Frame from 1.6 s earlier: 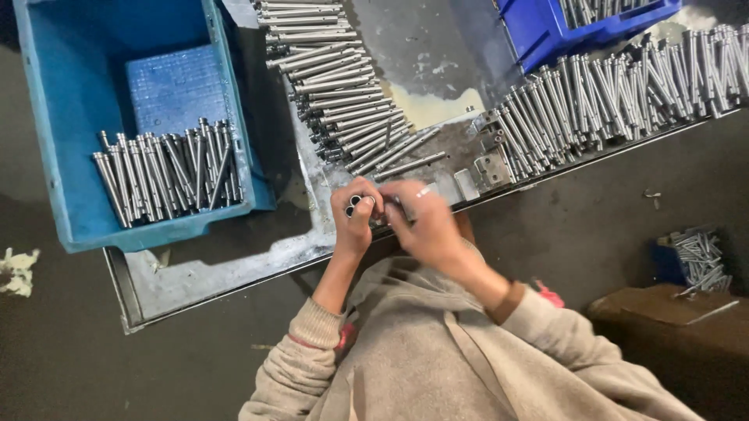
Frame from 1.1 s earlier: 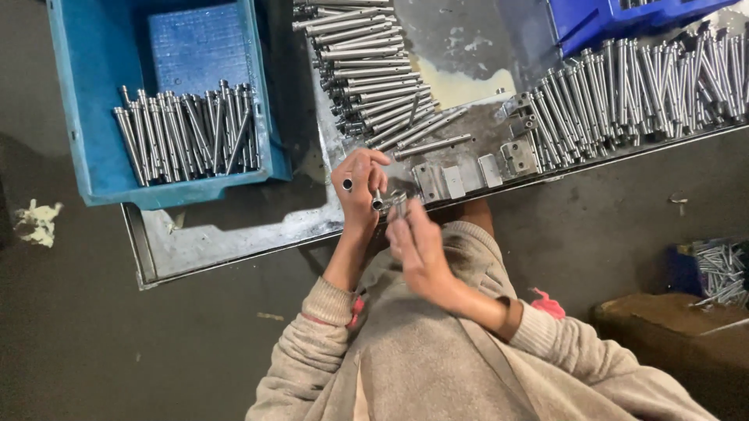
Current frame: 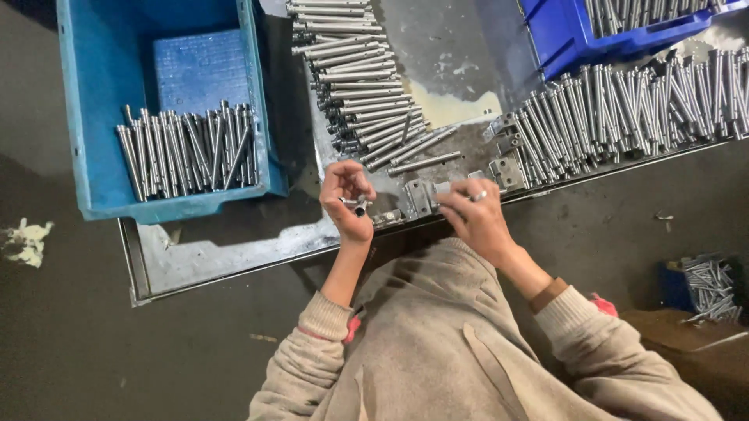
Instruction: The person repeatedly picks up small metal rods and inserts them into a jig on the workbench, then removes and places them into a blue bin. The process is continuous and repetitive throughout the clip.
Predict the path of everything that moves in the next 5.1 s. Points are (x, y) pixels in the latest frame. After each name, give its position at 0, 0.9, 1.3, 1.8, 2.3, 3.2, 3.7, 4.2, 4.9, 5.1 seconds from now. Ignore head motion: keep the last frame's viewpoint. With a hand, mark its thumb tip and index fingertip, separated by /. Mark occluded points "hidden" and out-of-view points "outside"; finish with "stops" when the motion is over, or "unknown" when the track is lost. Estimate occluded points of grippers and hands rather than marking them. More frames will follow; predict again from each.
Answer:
steel tube rod: (360, 209) (371, 199) (437, 172) (395, 255) (378, 245) (475, 190) (469, 197) stops
steel tube rod: (353, 201) (360, 186) (367, 195) (354, 189) (349, 187) (364, 192) (365, 191) (370, 194) (390, 199) (391, 198)
left hand: (321, 202)/(362, 168) (357, 185)/(376, 174) (354, 175)/(381, 160) (346, 179)/(376, 185) (342, 177)/(369, 184) (358, 176)/(384, 181) (360, 178)/(386, 184) (365, 181)/(392, 186) (435, 215)/(418, 177) (437, 212)/(419, 173)
right hand: (440, 208)/(441, 202) (572, 107)/(596, 80) (430, 177)/(419, 196) (387, 226)/(387, 251) (370, 242)/(382, 269) (452, 197)/(451, 182) (440, 210)/(441, 206) (443, 212)/(444, 208) (499, 188)/(496, 156) (500, 189)/(502, 154)

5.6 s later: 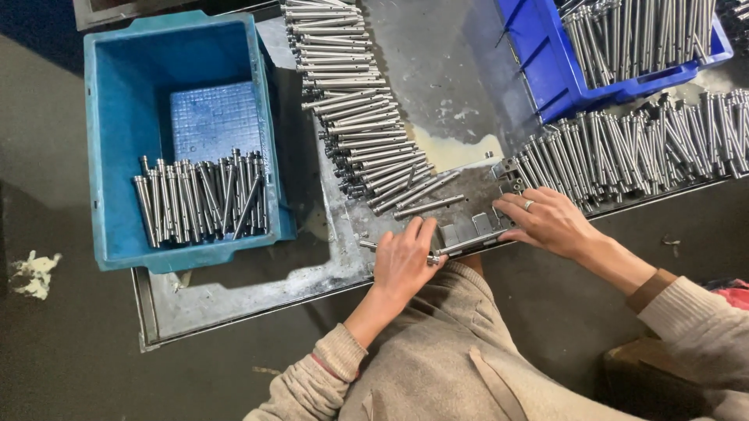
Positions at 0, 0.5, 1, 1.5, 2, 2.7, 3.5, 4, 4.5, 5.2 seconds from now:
steel tube rod: (476, 241) (451, 244) (448, 250) (448, 244) (448, 237) hidden hidden hidden hidden hidden
steel tube rod: (397, 253) (400, 237) (379, 247) (379, 244) (370, 232) (353, 223) (386, 279) (368, 280) (439, 211) hidden
left hand: (444, 260)/(432, 220) (430, 228)/(414, 210) (401, 219)/(410, 227) (395, 215)/(407, 223) (381, 203)/(398, 216) (365, 207)/(386, 203) (333, 201)/(369, 179) (329, 193)/(370, 185) (350, 189)/(377, 192) (363, 188)/(374, 193)
right hand: (500, 235)/(501, 205) (447, 255)/(452, 238) (451, 262)/(451, 240) (433, 254)/(462, 240) (448, 245)/(455, 230) (563, 124)/(613, 101) (380, 258)/(371, 279) (364, 285)/(378, 307) (427, 228)/(425, 221) (532, 132)/(580, 101)

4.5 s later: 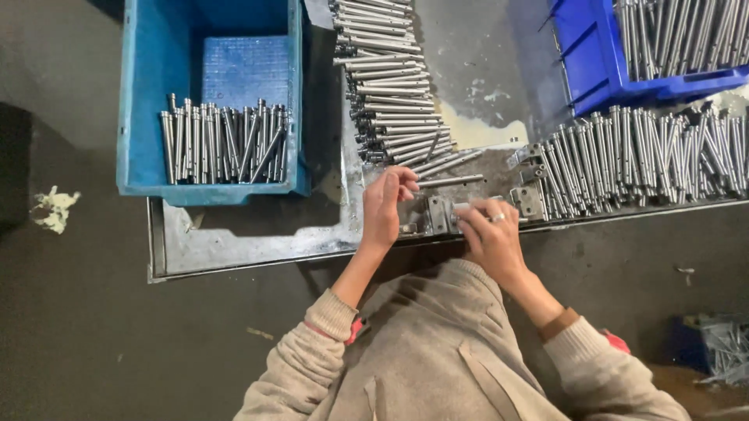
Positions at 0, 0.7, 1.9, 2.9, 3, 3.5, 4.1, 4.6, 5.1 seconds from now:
bundle of steel tube rods: hidden hidden hidden (272, 140) (273, 133) (264, 115) (384, 177) (392, 164) (389, 170)
steel tube rod: hidden hidden hidden hidden hidden hidden hidden (464, 205) (413, 258)
left hand: (393, 172)/(418, 180) (407, 173)/(416, 180) (300, 147)/(253, 113) (297, 137)/(265, 140) (296, 136)/(265, 138) (289, 111)/(256, 108) (406, 186)/(389, 167) stops
right hand: (459, 224)/(458, 217) (583, 143)/(641, 117) unknown

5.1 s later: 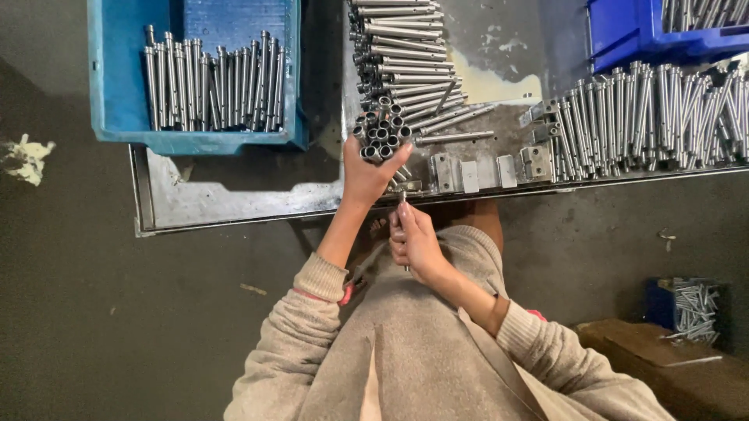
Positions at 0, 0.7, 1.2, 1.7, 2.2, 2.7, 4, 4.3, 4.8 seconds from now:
bundle of steel tube rods: (382, 132) (381, 137) (401, 152) (408, 150) (394, 149) (389, 140) (396, 145) (397, 145) (406, 141)
steel tube rod: (405, 230) (411, 228) (482, 176) hidden hidden hidden hidden hidden hidden
steel tube rod: hidden hidden hidden hidden (463, 140) (407, 230) (499, 169) (598, 132) hidden
left hand: (404, 148)/(387, 129) (402, 152)/(388, 140) (421, 156)/(411, 130) (432, 156)/(414, 141) (425, 147)/(407, 133) (419, 139)/(401, 124) (431, 148)/(411, 135) (432, 144)/(412, 132) (436, 146)/(413, 123)
right hand: (405, 202)/(394, 223) (415, 231)/(404, 232) (456, 186)/(458, 181) (632, 94)/(704, 67) (446, 146)/(434, 155) (404, 200)/(393, 222) (466, 181)/(469, 177) (577, 142)/(577, 137) (460, 142)/(457, 124)

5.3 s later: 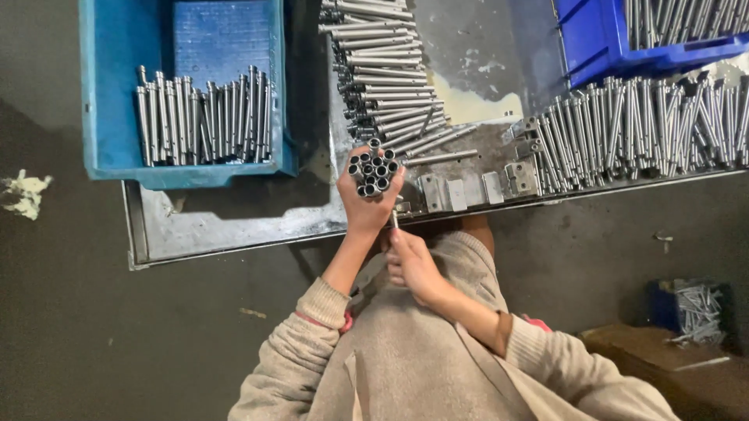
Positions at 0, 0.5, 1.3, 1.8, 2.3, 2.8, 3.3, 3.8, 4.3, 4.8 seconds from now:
bundle of steel tube rods: (373, 170) (372, 169) (370, 179) (368, 178) (384, 180) (361, 173) (364, 178) (360, 176) (359, 181) (361, 186)
steel tube rod: (399, 242) (398, 249) (477, 215) (632, 133) hidden hidden hidden hidden hidden hidden
steel tube rod: hidden hidden hidden hidden (422, 184) (392, 255) (443, 233) (465, 206) (467, 212) hidden
left hand: (402, 172)/(384, 157) (400, 169)/(383, 157) (400, 176)/(383, 165) (397, 176)/(382, 160) (411, 186)/(390, 163) (388, 169)/(375, 156) (383, 170)/(372, 161) (388, 173)/(379, 163) stops
right hand: (398, 226)/(386, 244) (393, 225)/(388, 252) (447, 220)/(448, 214) (594, 137)/(611, 124) (407, 186)/(398, 178) (387, 227)/(375, 248) (432, 233)/(419, 226) (440, 215)/(438, 208) (440, 220)/(442, 216) (597, 101)/(632, 78)

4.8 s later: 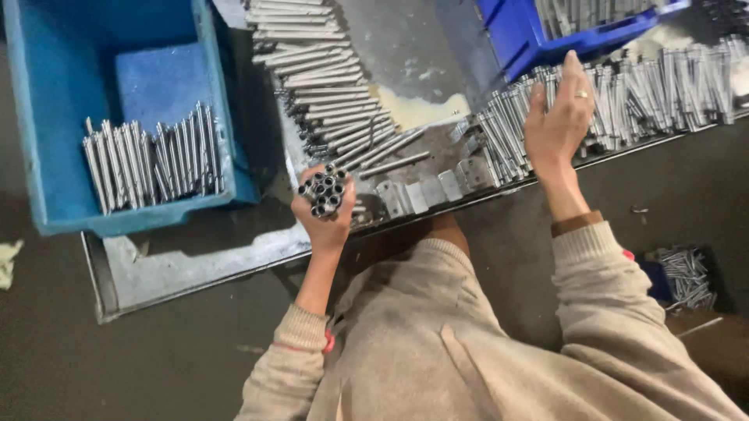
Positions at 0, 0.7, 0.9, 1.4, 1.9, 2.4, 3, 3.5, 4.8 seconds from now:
bundle of steel tube rods: (324, 192) (326, 189) (327, 188) (323, 189) (330, 193) (331, 205) (314, 184) stops
steel tube rod: hidden (369, 255) (370, 259) (393, 222) (437, 190) hidden hidden hidden hidden
left hand: (348, 180)/(333, 170) (348, 174)/(334, 166) (348, 174)/(334, 166) (344, 177)/(333, 172) (351, 181)/(340, 176) (354, 185)/(342, 175) (337, 170)/(320, 160) (334, 173)/(319, 161) (339, 169)/(324, 159)
right hand: (534, 79)/(561, 53) (367, 235)/(354, 251) (362, 228)/(355, 250) (399, 229)/(383, 221) (410, 205)/(415, 199) (531, 94)/(573, 63) (363, 233)/(356, 249) (352, 227)/(353, 250) (350, 220)/(359, 247)

